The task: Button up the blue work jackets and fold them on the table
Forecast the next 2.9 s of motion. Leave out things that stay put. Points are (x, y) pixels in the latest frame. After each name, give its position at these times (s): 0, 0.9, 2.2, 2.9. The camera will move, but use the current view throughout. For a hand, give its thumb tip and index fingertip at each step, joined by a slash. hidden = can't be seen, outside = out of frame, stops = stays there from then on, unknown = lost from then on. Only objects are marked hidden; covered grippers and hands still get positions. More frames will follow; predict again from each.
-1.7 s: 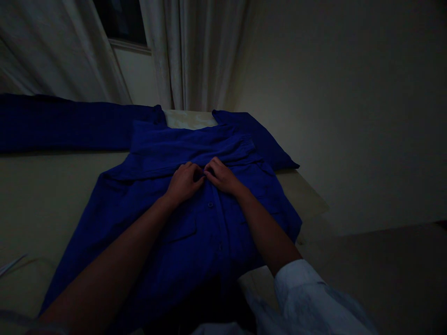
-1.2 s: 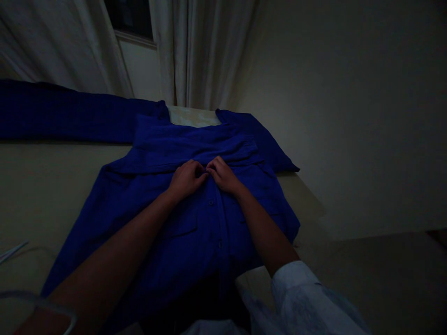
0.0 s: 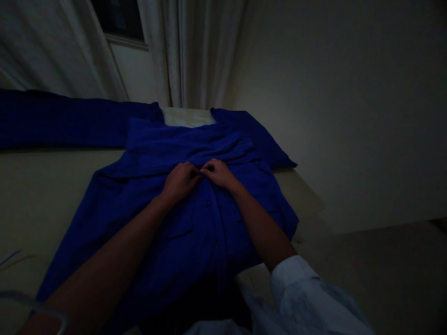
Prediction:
right hand: (201, 171)/(202, 172) (205, 174)/(200, 172) (207, 177)/(202, 174) (207, 168)/(207, 164)

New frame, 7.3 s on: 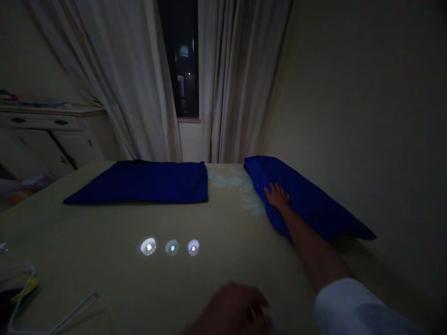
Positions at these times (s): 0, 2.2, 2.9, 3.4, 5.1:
blue buttoned work jacket: (297, 198) (277, 171) stops
blue work jacket with reflective stripes: (150, 182) (238, 277) (208, 265) (201, 272) (234, 260)
right hand: (263, 187)/(266, 184) (298, 221)/(291, 217) (240, 198)/(245, 192) (213, 173)/(216, 170) (350, 194)/(359, 197)

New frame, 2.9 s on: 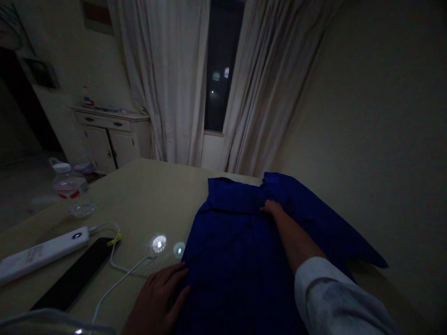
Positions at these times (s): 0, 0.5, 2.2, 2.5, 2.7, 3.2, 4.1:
blue work jacket with reflective stripes: (241, 251) (239, 252) (263, 251) (267, 242) (257, 243) (245, 237) (243, 233)
right hand: (261, 208)/(265, 203) (243, 181)/(244, 179) (366, 218)/(375, 222) (380, 230)/(398, 234) (307, 205)/(312, 202) (251, 194)/(251, 194) (245, 190)/(246, 190)

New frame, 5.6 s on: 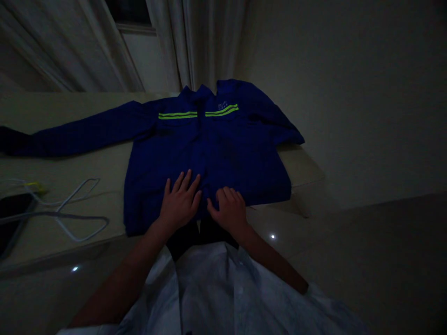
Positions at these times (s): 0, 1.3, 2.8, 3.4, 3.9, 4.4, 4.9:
blue work jacket with reflective stripes: (204, 154) (209, 151) (208, 164) (204, 161) (206, 162) (207, 158) (202, 161)
left hand: (200, 195)/(199, 178) (211, 203)/(202, 178) (190, 120)/(188, 119) (195, 126)/(193, 118) (196, 125)/(194, 118) (191, 120)/(196, 112) (224, 234)/(222, 239)
right hand: (208, 202)/(215, 201) (243, 191)/(250, 202) (205, 119)/(208, 117) (200, 115)/(201, 114) (206, 140)/(209, 139) (225, 214)/(221, 211) (226, 216)/(226, 214)

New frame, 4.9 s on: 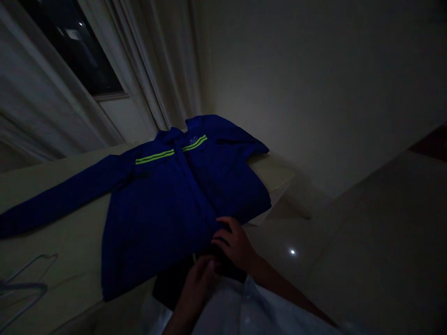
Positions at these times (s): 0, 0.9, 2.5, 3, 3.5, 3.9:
left hand: (213, 260)/(215, 267) (207, 251)/(208, 257) unknown
right hand: (213, 240)/(213, 237) (211, 257)/(209, 253) unknown

